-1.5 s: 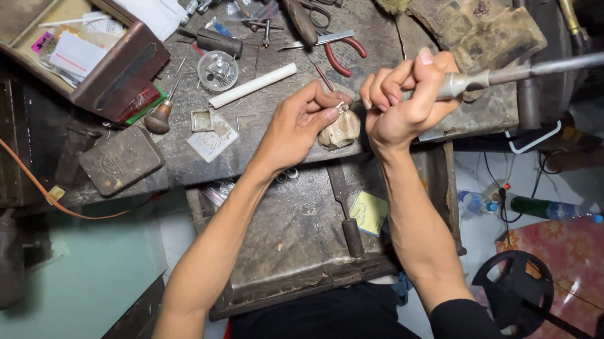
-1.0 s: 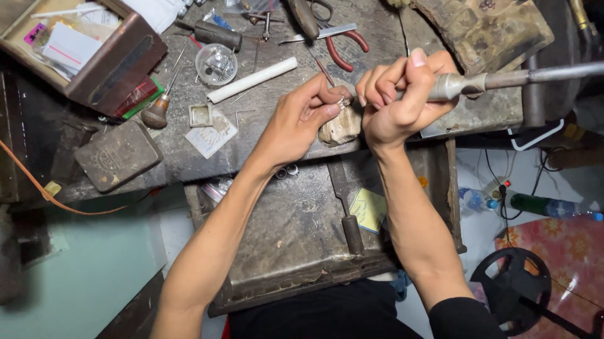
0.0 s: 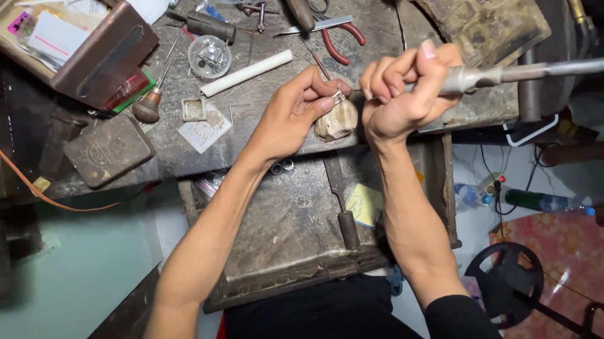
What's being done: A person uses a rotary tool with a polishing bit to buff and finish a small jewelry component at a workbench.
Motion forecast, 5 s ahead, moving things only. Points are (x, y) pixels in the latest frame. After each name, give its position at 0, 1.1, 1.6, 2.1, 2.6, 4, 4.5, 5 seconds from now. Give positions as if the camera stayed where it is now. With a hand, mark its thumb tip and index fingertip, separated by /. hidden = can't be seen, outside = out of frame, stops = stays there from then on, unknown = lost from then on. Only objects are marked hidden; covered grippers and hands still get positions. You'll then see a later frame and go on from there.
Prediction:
grey rotary tool handpiece: (453, 80) (441, 77) (440, 79) (438, 76) (439, 73) (400, 2) (407, 6) (445, 75)
right hand: (425, 48)/(420, 76) (415, 44)/(409, 75) (410, 47)/(407, 80) (410, 47)/(408, 78) (410, 43)/(407, 76) outside/(367, 6) outside/(373, 12) (413, 43)/(414, 73)

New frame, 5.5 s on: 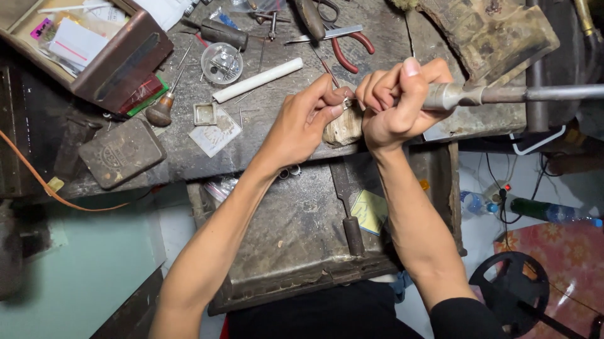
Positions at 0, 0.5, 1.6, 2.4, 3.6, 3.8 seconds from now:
grey rotary tool handpiece: (442, 96) (443, 88) (462, 66) (384, 12) (449, 88) (444, 91)
right hand: (408, 64)/(407, 93) (409, 60)/(411, 86) (428, 34)/(425, 63) outside/(357, 17) (417, 57)/(418, 85) (410, 62)/(414, 86)

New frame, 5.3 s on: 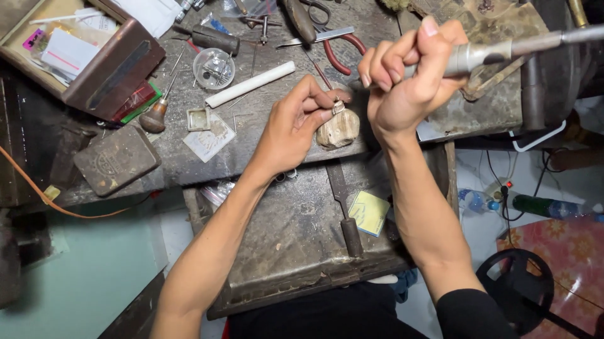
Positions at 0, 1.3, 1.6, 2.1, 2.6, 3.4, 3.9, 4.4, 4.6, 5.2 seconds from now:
grey rotary tool handpiece: (457, 60) (422, 19) (459, 83) (454, 95) (457, 87) (452, 78) (450, 91) stops
left hand: (328, 113)/(326, 110) (321, 103)/(332, 91) (335, 108)/(340, 103) (329, 111)/(333, 112) (340, 116)/(337, 98) (334, 112)/(329, 113) stops
right hand: (427, 25)/(423, 59) outside/(391, 18) (433, 49)/(429, 83) (424, 67)/(425, 94) (431, 55)/(427, 85) (455, 41)/(413, 84) (431, 57)/(412, 94) (426, 59)/(410, 95) (424, 62)/(407, 98) (419, 61)/(410, 91)

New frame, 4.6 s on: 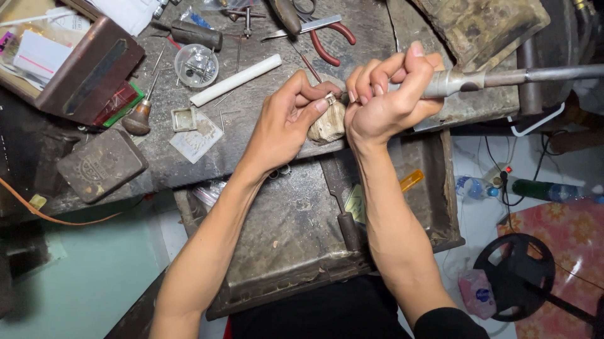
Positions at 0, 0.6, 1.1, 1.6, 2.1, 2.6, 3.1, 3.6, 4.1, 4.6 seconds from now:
grey rotary tool handpiece: (438, 84) (436, 82) (433, 81) (432, 78) (432, 77) outside (418, 5) (441, 71) (425, 76) (423, 77)
right hand: (413, 51)/(396, 89) (407, 50)/(399, 82) (406, 48)/(400, 81) (404, 48)/(400, 80) (404, 46)/(397, 81) outside/(345, 10) outside/(395, 12) (409, 39)/(405, 73) (393, 44)/(392, 75) (391, 46)/(391, 72)

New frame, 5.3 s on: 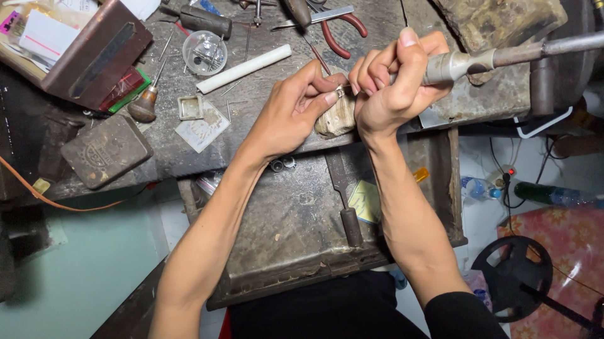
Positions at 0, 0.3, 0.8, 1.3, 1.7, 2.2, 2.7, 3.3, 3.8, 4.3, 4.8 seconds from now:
grey rotary tool handpiece: (440, 68) (440, 67) (455, 29) outside (467, 49) (452, 73) (442, 84) (454, 82) (442, 83) (442, 78) (458, 79)
right hand: (407, 36)/(407, 64) (408, 35)/(408, 64) outside/(417, 35) outside/(329, 18) (436, 16)/(429, 51) (422, 38)/(419, 67) (412, 48)/(410, 71) (425, 45)/(419, 74) (410, 47)/(408, 73) (411, 44)/(408, 70) (427, 44)/(422, 73)

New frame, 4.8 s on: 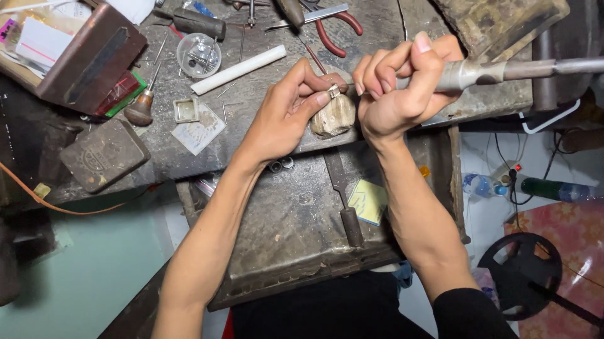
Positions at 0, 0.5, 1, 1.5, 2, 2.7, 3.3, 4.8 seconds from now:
grey rotary tool handpiece: (451, 76) (446, 77) (437, 80) (430, 80) (453, 81) (447, 77) (445, 76) (441, 72)
right hand: (419, 41)/(414, 70) (412, 43)/(408, 72) (402, 45)/(401, 71) (397, 48)/(399, 71) (417, 47)/(411, 81) (418, 41)/(412, 73) (414, 43)/(409, 73) (406, 41)/(404, 66)

